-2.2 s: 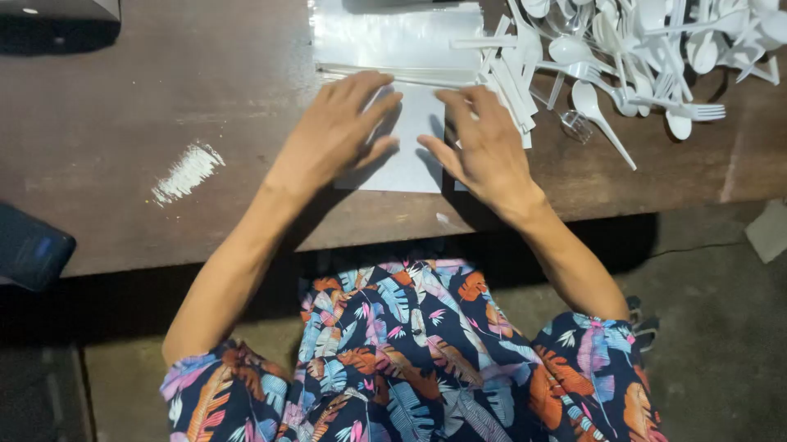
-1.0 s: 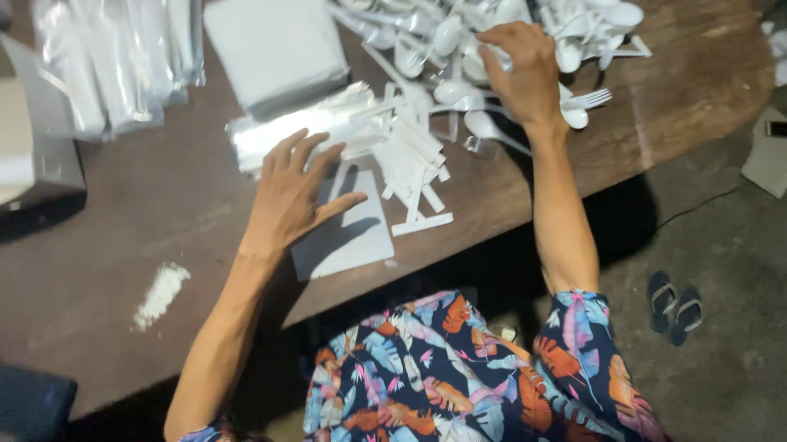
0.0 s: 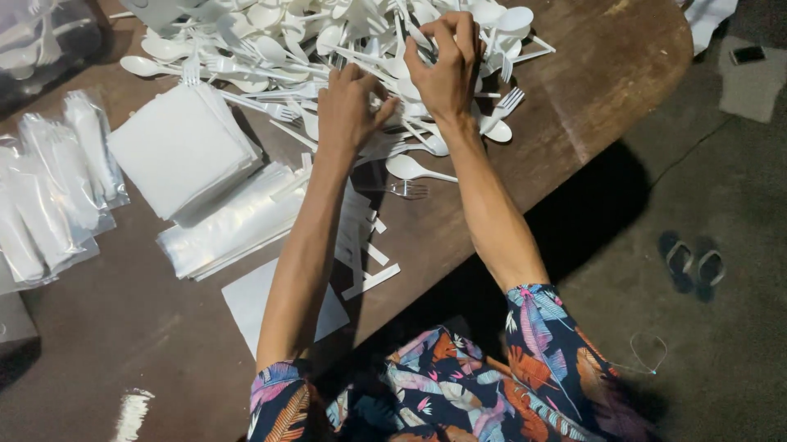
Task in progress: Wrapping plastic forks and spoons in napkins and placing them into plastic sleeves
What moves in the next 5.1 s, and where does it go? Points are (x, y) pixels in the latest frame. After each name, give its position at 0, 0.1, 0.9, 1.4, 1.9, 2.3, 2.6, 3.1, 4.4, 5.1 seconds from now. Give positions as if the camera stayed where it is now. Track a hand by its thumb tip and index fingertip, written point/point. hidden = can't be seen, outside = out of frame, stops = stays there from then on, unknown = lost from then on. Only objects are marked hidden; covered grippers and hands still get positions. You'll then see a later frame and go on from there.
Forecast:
white plastic spoon: (416, 33) (419, 30) (372, 41) (351, 101) (278, 157) (245, 204) (246, 258) (264, 293) stops
white plastic fork: (375, 70) (380, 74) (342, 85) (345, 101) (272, 156) (240, 204) (243, 258) (259, 292) stops
left hand: (398, 103)/(379, 102) (394, 93)/(376, 101) (314, 63)/(308, 62) (316, 60)/(307, 59) (235, 137)/(233, 127) (205, 207)/(202, 203) (213, 253)/(207, 248) (229, 291)/(230, 283) stops
right hand: (413, 38)/(424, 36) (415, 34)/(428, 34) (376, 52)/(382, 37) (348, 88)/(335, 77) (298, 178)/(295, 158) (290, 205)/(266, 197) (285, 262)/(280, 250) (296, 297)/(302, 286) (297, 303)/(267, 302) (281, 289)/(276, 258)

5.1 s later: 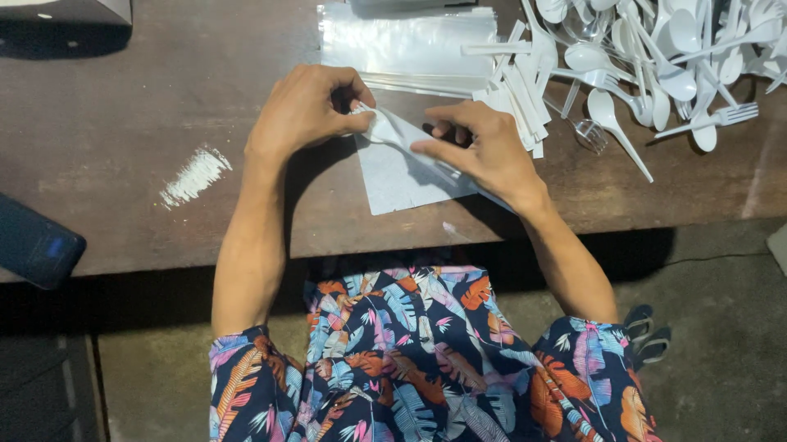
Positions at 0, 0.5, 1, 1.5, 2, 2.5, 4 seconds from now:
white paper napkin: (408, 160) (403, 160) (402, 157) (403, 158) (402, 151) (396, 129) (404, 100)
white plastic spoon: (398, 139) (397, 138) (397, 136) hidden hidden hidden (403, 47)
white plastic fork: (393, 135) (392, 134) (392, 133) hidden hidden hidden (401, 45)
left hand: (364, 123)/(367, 112) (363, 119)/(367, 112) (365, 118)/(368, 110) (373, 112)/(371, 101) (376, 103)/(372, 98) (389, 75)/(378, 46) (422, 66)/(405, 34)
right hand: (421, 150)/(426, 116) (413, 159)/(412, 153) (410, 159)/(420, 143) (399, 159)/(412, 140) (405, 156)/(413, 143) (405, 133)/(417, 112) (424, 95)/(420, 79)

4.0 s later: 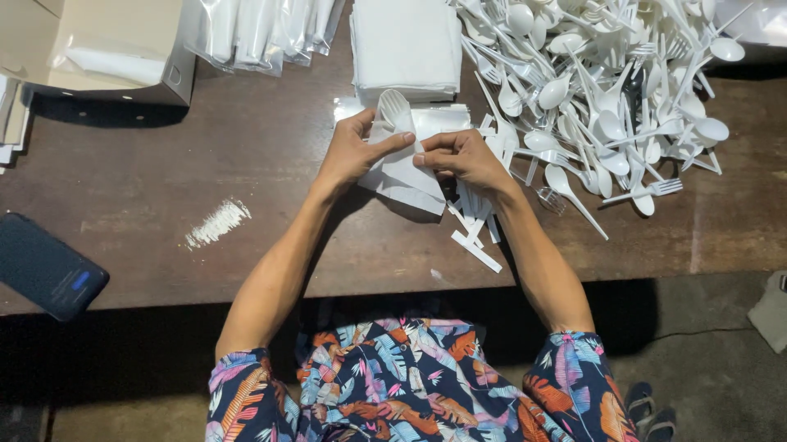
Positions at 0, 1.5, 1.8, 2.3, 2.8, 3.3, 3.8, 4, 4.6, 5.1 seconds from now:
white paper napkin: (401, 166) (409, 139) (415, 147) (419, 155) (400, 133) (394, 127) (393, 122) (390, 118) (404, 140) (419, 158)
white plastic spoon: (401, 126) (424, 105) (414, 115) (401, 129) (374, 116) (368, 112) (369, 98) (362, 97) (388, 115) (408, 131)
white plastic fork: (400, 125) (424, 102) (412, 111) (399, 127) (372, 113) (366, 110) (367, 96) (360, 95) (387, 112) (408, 129)
left hand: (415, 140)/(403, 118) (408, 151)/(411, 135) (414, 142)/(421, 123) (420, 141)/(417, 138) (396, 114)/(387, 127) (383, 103)/(379, 98) (391, 111)/(385, 110) (385, 107)/(380, 109) (416, 127)/(399, 122) (432, 156)/(412, 150)
right hand: (417, 162)/(414, 150) (429, 146)/(428, 136) (423, 155)/(421, 142) (408, 171)/(407, 152) (406, 160)/(406, 155) (409, 154)/(408, 158) (407, 162)/(406, 152) (410, 157)/(403, 156) (420, 138)/(421, 112) (422, 131)/(425, 111)

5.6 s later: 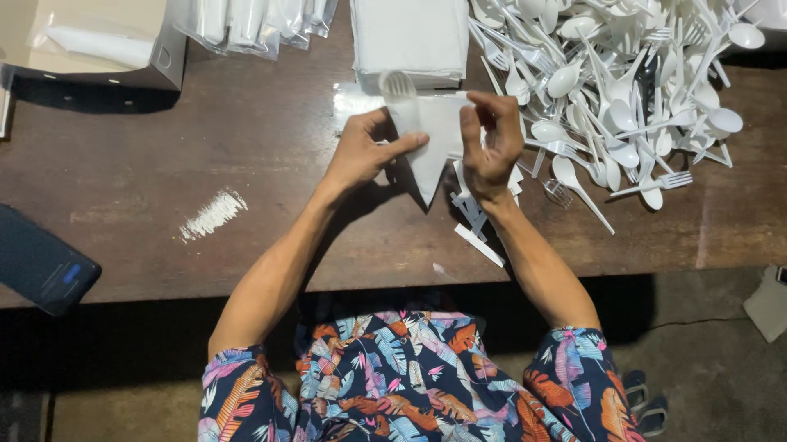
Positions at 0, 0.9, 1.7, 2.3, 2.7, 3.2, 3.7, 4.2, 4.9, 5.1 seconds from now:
white paper napkin: (425, 141) (400, 128) (403, 122) (384, 116) (415, 154) (415, 155) (415, 147) (418, 140) (422, 133) (421, 133)
white plastic spoon: (406, 115) (396, 107) (394, 94) (371, 74) (424, 122) (430, 125) (433, 122) (435, 119) (440, 118) (442, 117)
white plastic fork: (405, 113) (394, 104) (392, 91) (370, 71) (425, 119) (431, 122) (435, 120) (439, 117) (444, 115) (446, 114)
left hand: (431, 139)/(416, 134) (417, 126)/(398, 109) (413, 113)/(395, 105) (379, 96)/(371, 90) (429, 151)/(419, 131) (419, 136)/(411, 116) (418, 125)/(407, 93) (429, 136)/(421, 125) (426, 136)/(425, 130) (431, 137)/(427, 129)
right hand: (468, 106)/(468, 92) (409, 153)/(409, 133) (404, 156)/(400, 144) (410, 165)/(401, 134) (425, 132)/(425, 124) (423, 129)/(426, 120) (429, 126)/(431, 116) stops

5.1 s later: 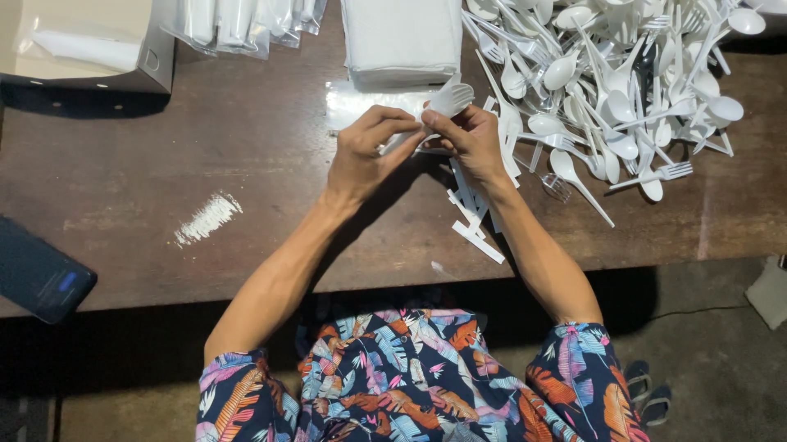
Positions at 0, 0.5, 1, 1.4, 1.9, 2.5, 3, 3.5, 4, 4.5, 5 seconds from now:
white paper napkin: (416, 130) (420, 129) (451, 101) (477, 77) (476, 76) (474, 74) (456, 116) (417, 134) (424, 125) stops
white plastic spoon: (437, 113) (439, 112) (486, 82) (516, 69) (517, 67) (518, 67) (490, 82) (456, 101) (462, 98) stops
white plastic fork: (440, 110) (443, 110) (490, 81) (520, 69) (521, 68) (522, 67) (494, 81) (459, 100) (466, 97) stops
clear plastic sleeve: (397, 108) (397, 108) (397, 108) (397, 108) (399, 117) (387, 118) (404, 75) (403, 115) (406, 116) (401, 118) (397, 114)
left hand: (425, 134)/(422, 126) (429, 134)/(431, 138) (413, 131)/(419, 137) (418, 141)/(416, 112) (407, 131)/(403, 126) (404, 120)/(402, 101) (377, 92)/(367, 71) (407, 116)/(391, 100) (398, 99)/(401, 91) (397, 108)/(398, 102) (397, 108)/(391, 103)
right hand: (426, 118)/(430, 112) (422, 117)/(431, 110) (478, 84)/(480, 86) (518, 64)/(521, 79) (520, 62)/(519, 70) (520, 61)/(518, 73) (483, 88)/(479, 79) (440, 111)/(443, 99) (447, 102)/(453, 88) stops

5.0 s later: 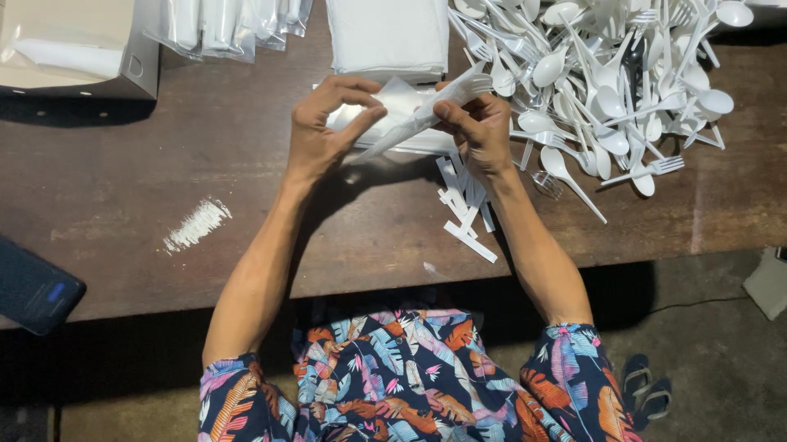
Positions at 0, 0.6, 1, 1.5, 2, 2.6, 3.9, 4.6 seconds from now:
white paper napkin: (413, 125) (427, 107) (478, 68) (471, 74) (459, 87) (433, 101) (444, 111) (438, 118)
white plastic spoon: (451, 98) (468, 85) (525, 62) (522, 66) (496, 77) (475, 91) (485, 95) (475, 101)
white plastic fork: (455, 97) (472, 85) (530, 63) (527, 68) (501, 79) (479, 91) (488, 95) (479, 101)
clear plastic sleeve: (380, 118) (378, 104) (372, 94) (371, 98) (381, 113) (371, 124) (371, 136) (375, 144)
left hand: (383, 111)/(377, 106) (371, 104)/(369, 97) (365, 102)/(357, 94) (364, 101)/(355, 93) (382, 115)/(368, 111) (390, 123)/(378, 99) (397, 145)/(392, 105) (393, 134)/(397, 121)
right hand: (439, 107)/(439, 92) (456, 93)/(457, 80) (525, 66)/(521, 57) (516, 71)/(519, 54) (483, 87)/(488, 72) (459, 103)/(463, 89) (471, 107)/(472, 93) (457, 114)/(461, 97)

